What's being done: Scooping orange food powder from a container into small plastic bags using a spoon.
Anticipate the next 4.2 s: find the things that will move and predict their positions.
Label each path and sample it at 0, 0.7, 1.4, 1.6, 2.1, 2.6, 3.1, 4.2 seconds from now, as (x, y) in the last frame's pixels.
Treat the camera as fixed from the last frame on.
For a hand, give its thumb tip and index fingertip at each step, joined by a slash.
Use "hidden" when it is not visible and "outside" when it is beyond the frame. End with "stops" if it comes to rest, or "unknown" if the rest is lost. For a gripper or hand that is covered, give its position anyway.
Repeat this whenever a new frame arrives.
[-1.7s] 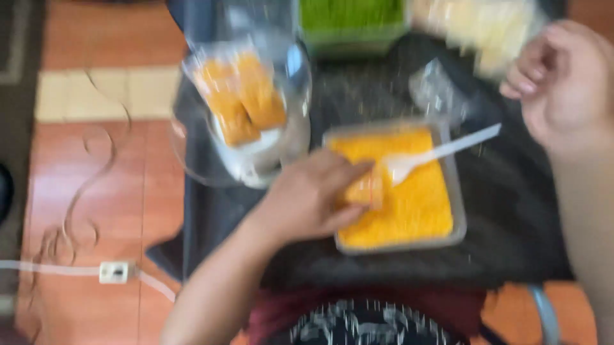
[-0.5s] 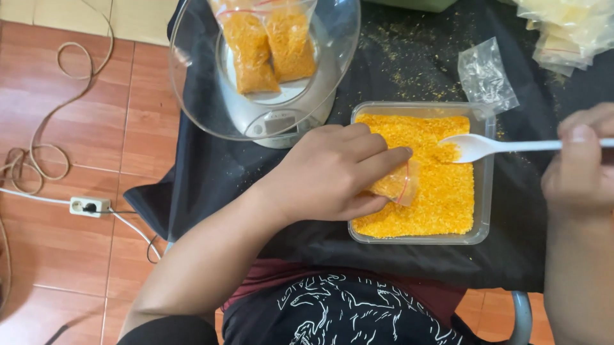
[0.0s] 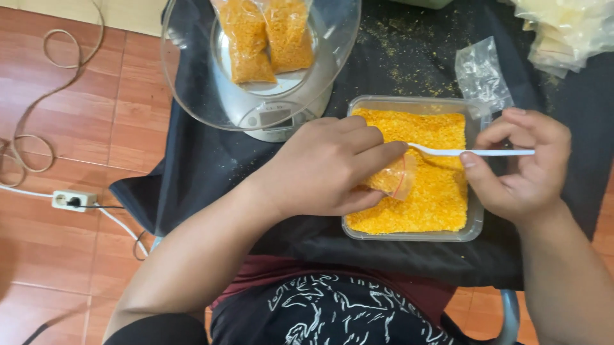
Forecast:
white plastic spoon: (465, 152) (471, 152) (470, 151) (472, 152) (499, 137) (514, 129) (529, 124) (501, 162)
small open zip bag of orange powder: (389, 179) (387, 178) (384, 173) (384, 172) (391, 168) (407, 159) (406, 159) (385, 183)
left hand: (392, 190)/(398, 151) (386, 189)/(395, 151) (381, 189)/(394, 150) (381, 187)/(395, 149) (395, 176)/(402, 142) (417, 171)/(409, 136) (411, 174)/(411, 137) (388, 196)/(402, 157)
right hand: (468, 154)/(511, 120) (494, 143)/(520, 125) (487, 132)/(497, 105) (482, 129)/(468, 125) (477, 150)/(463, 142) (474, 158)/(468, 151) (496, 163)/(473, 137) (483, 152)/(458, 133)

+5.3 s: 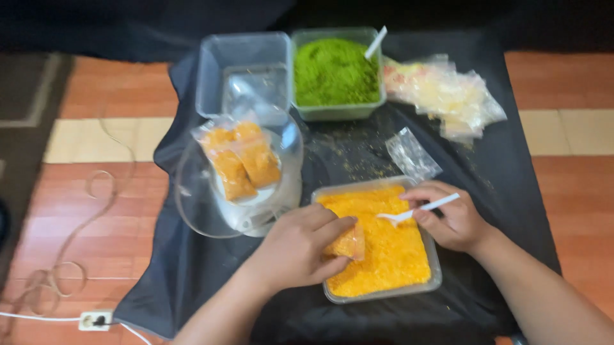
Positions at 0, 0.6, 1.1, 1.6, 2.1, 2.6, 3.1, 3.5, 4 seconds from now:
white plastic spoon: (417, 210) (428, 203) (403, 209) (421, 197) (418, 203) (402, 213) (427, 197) (439, 197) (419, 205)
small open zip bag of orange powder: (345, 242) (342, 236) (335, 234) (327, 227) (314, 222) (334, 234) stops
left hand: (352, 253)/(353, 223) (342, 243)/(344, 211) (348, 246)/(341, 208) (331, 251)/(334, 204) (317, 247)/(319, 199) (347, 248)/(338, 209) (345, 243)/(336, 206) (347, 244)/(340, 207) (346, 244)/(341, 209)
right hand: (416, 211)/(403, 197) (446, 192)/(440, 196) (408, 200)/(402, 206) (437, 181)/(425, 191) (438, 191)/(425, 194) (403, 208)/(395, 209) (441, 183)/(431, 189) (459, 184)/(447, 190) (424, 196)/(418, 200)

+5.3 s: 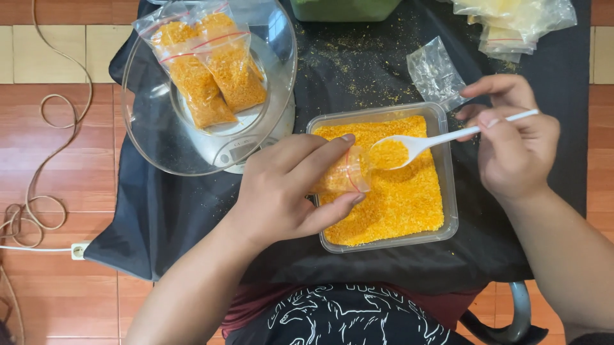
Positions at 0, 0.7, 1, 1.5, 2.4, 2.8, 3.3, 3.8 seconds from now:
white plastic spoon: (450, 136) (446, 187) (479, 154) (449, 144) (444, 145) (438, 150) (433, 173) (454, 152)
right hand: (482, 113)/(464, 128) (484, 199)/(455, 177) (524, 149)/(490, 144) (475, 131)/(458, 136) (467, 138)/(453, 138) (451, 139)/(438, 144) (460, 181)/(445, 169) (482, 148)/(466, 144)

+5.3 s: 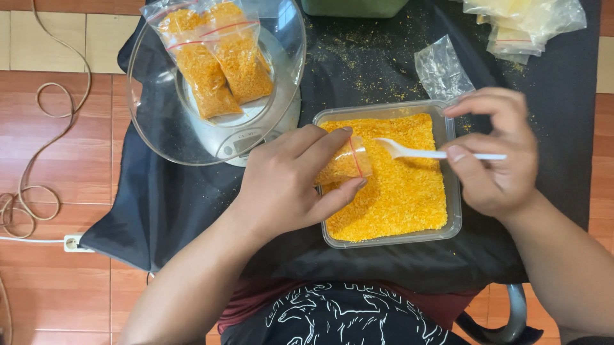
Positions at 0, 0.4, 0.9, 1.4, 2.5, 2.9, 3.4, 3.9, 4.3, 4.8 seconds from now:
white plastic spoon: (437, 154) (445, 146) (447, 157) (445, 184) (459, 142) (437, 172) (455, 172) (436, 153) (442, 148) (443, 161)
right hand: (454, 145)/(441, 148) (460, 133)/(443, 138) (482, 158)/(456, 151) (483, 210)/(458, 179) (496, 134)/(467, 138) (475, 180)/(452, 166) (501, 193)/(471, 164) (453, 146)/(442, 147) (466, 138)/(446, 142) (475, 162)/(456, 153)

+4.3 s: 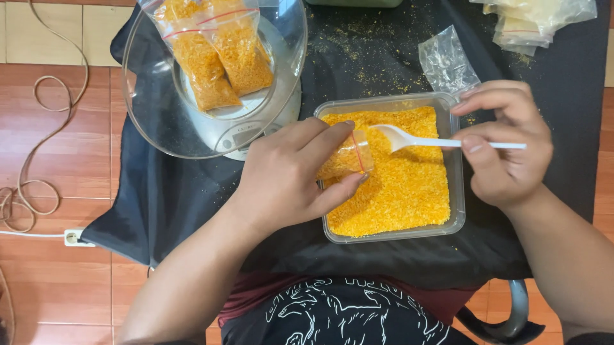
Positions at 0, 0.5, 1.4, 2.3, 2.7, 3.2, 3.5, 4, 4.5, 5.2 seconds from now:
white plastic spoon: (445, 143) (446, 156) (437, 142) (436, 149) (442, 138) (432, 154) (434, 142) (428, 142) stops
right hand: (470, 132)/(449, 137) (480, 157)/(460, 148) (462, 136)/(443, 137) (459, 142)/(440, 142) (476, 136)/(456, 136) (460, 156)/(440, 148) (464, 144)/(447, 140) (456, 144)/(439, 140) stops

